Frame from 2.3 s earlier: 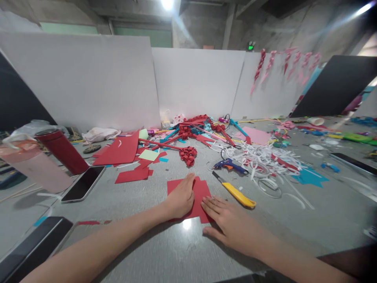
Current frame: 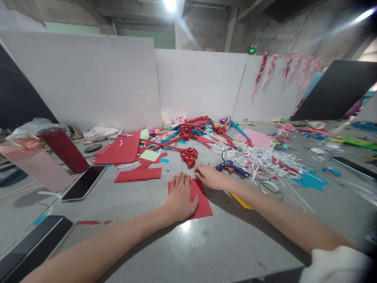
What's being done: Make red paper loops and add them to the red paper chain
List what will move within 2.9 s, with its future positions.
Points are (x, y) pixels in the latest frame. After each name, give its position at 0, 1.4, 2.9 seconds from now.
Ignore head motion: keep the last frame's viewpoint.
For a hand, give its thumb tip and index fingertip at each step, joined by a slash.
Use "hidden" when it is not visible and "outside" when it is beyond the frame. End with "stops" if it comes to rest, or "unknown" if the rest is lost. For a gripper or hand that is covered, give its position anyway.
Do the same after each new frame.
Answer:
red paper square: (190, 199) (202, 174) (203, 174)
left hand: (197, 195)/(192, 177) (185, 167)/(184, 169) (188, 173)/(190, 173)
right hand: (195, 173)/(196, 175) (216, 168)/(216, 171) (216, 169)/(213, 167)

